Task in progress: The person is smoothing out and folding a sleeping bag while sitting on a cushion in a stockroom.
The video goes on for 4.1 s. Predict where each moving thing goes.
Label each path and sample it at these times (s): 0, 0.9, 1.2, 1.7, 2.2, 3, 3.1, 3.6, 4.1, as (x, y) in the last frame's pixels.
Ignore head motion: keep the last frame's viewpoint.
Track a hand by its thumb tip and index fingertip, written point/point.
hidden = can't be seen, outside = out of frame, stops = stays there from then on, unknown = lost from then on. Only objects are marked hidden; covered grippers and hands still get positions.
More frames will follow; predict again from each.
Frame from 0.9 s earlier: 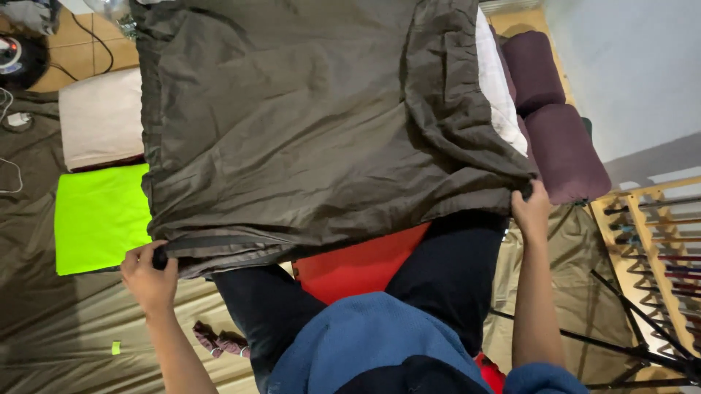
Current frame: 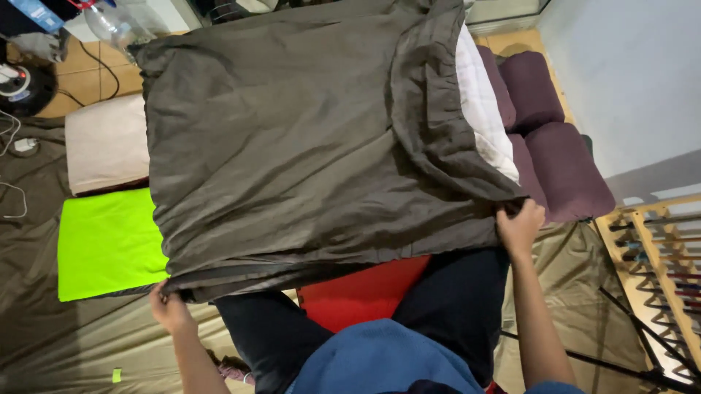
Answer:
dark olive sleeping bag with white lining: (323, 148) (320, 148) (314, 143) (316, 121) (310, 120) (316, 118) (319, 119) (315, 114) (315, 115)
left hand: (170, 293)/(164, 278) (145, 290)/(120, 274) (129, 264)/(111, 256) (135, 197)/(133, 215) (118, 212)/(115, 213) (112, 207)/(118, 212) (130, 207)/(133, 214) (194, 178)/(186, 167) (211, 187)/(194, 172)
right hand: (502, 208)/(522, 206) (520, 242)/(515, 204) (514, 226)/(517, 195) (495, 111)/(501, 119) (503, 143)/(516, 144) (508, 126)/(515, 132) (500, 131)/(509, 136) (440, 134)/(457, 126) (439, 149)/(442, 127)

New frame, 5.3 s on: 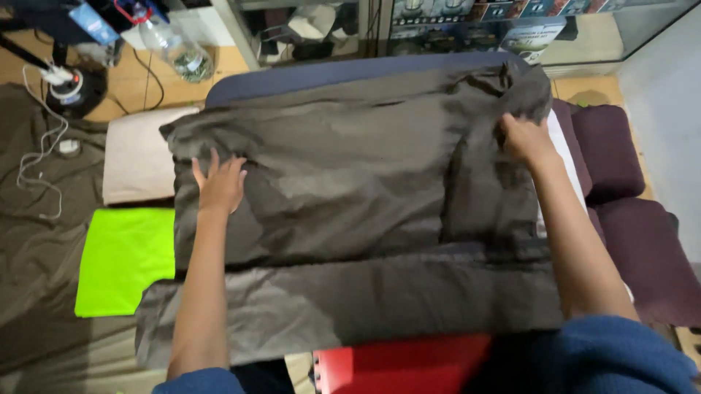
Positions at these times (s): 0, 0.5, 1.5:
dark olive sleeping bag with white lining: (356, 213) (362, 204) (361, 249)
left hand: (240, 170)/(241, 162) (239, 153)/(224, 92) (169, 235)/(175, 207)
right hand: (504, 132)/(502, 122) (507, 129)/(498, 55) (559, 191)/(552, 172)

